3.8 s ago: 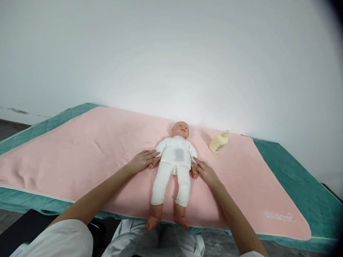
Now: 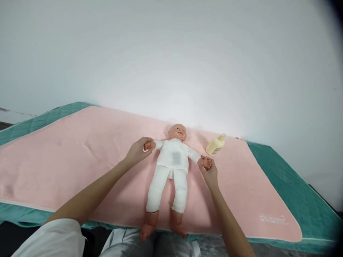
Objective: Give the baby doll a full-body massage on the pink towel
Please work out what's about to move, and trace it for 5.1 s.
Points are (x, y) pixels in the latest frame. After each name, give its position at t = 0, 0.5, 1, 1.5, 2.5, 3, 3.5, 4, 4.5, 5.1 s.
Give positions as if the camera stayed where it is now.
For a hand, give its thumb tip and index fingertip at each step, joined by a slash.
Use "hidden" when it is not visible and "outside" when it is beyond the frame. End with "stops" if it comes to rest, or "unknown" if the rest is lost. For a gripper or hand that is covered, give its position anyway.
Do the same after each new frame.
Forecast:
left hand: (152, 147)/(152, 142) (148, 164)/(151, 163) (149, 165)/(151, 162) (147, 152)/(142, 144) (166, 134)/(163, 129) (166, 135)/(164, 133) (163, 129)/(156, 122) (153, 140)/(152, 132) (144, 160)/(141, 152) (147, 168)/(145, 162)
right hand: (200, 164)/(203, 157) (194, 178)/(193, 175) (195, 180)/(192, 175) (204, 169)/(208, 162) (189, 136)/(190, 134) (186, 138)/(188, 136) (192, 137)/(194, 134) (206, 155)/(213, 147) (201, 176)/(203, 169) (196, 183)/(192, 182)

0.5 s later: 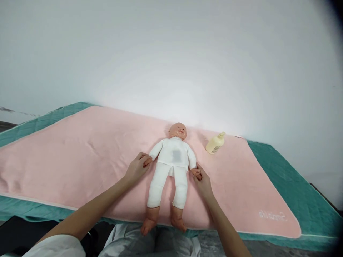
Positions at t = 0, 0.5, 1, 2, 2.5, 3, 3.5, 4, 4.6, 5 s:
left hand: (149, 162)/(152, 160) (150, 163)/(152, 160) (148, 150)/(143, 142) (167, 133)/(164, 128) (167, 134)/(165, 131) (163, 128)/(156, 121) (154, 139)/(152, 131) (145, 158)/(142, 150) (148, 165)/(146, 160) (145, 160)/(144, 153)
right hand: (194, 175)/(193, 172) (194, 177)/(192, 172) (203, 167)/(208, 160) (189, 135)/(190, 133) (187, 137)/(188, 135) (192, 135)/(194, 132) (205, 152)/(212, 145) (201, 174)/(203, 166) (196, 180)/(192, 179) (199, 177)/(196, 172)

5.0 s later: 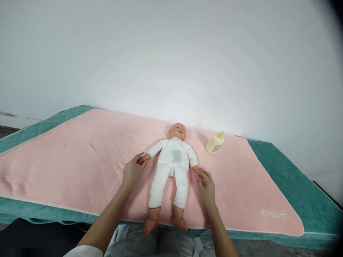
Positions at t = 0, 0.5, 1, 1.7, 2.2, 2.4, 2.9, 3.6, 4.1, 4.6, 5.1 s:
left hand: (146, 160)/(144, 154) (154, 131)/(146, 122) (165, 135)/(160, 124) (166, 136)/(164, 129) (167, 136)/(163, 128) (166, 136)/(163, 128) (166, 136)/(162, 128) (163, 130)/(158, 125) (153, 147)/(151, 140) (150, 164)/(147, 153) (150, 164)/(150, 154)
right hand: (199, 176)/(196, 171) (204, 142)/(213, 138) (192, 142)/(195, 135) (189, 142)/(192, 137) (189, 143)/(192, 136) (189, 143)/(192, 137) (189, 142)/(193, 136) (195, 142)/(202, 136) (199, 163)/(203, 158) (193, 174)/(192, 174) (193, 174)/(198, 166)

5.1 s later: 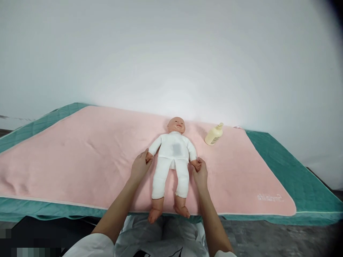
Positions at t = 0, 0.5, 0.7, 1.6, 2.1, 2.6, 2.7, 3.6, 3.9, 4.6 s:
left hand: (151, 158)/(150, 149) (140, 150)/(143, 142) (138, 141)/(140, 135) (136, 134)/(135, 134) (135, 133)/(135, 133) (134, 134)/(135, 133) (135, 134)/(135, 133) (135, 133)/(136, 133) (134, 134)/(136, 133) (136, 135)/(136, 133)
right hand: (194, 166)/(198, 158) (207, 157)/(213, 153) (211, 151)/(216, 148) (212, 146)/(213, 146) (212, 146)/(213, 148) (212, 147)/(212, 146) (211, 147)/(212, 146) (211, 146)/(211, 146) (211, 147)/(210, 146) (208, 147)/(207, 145)

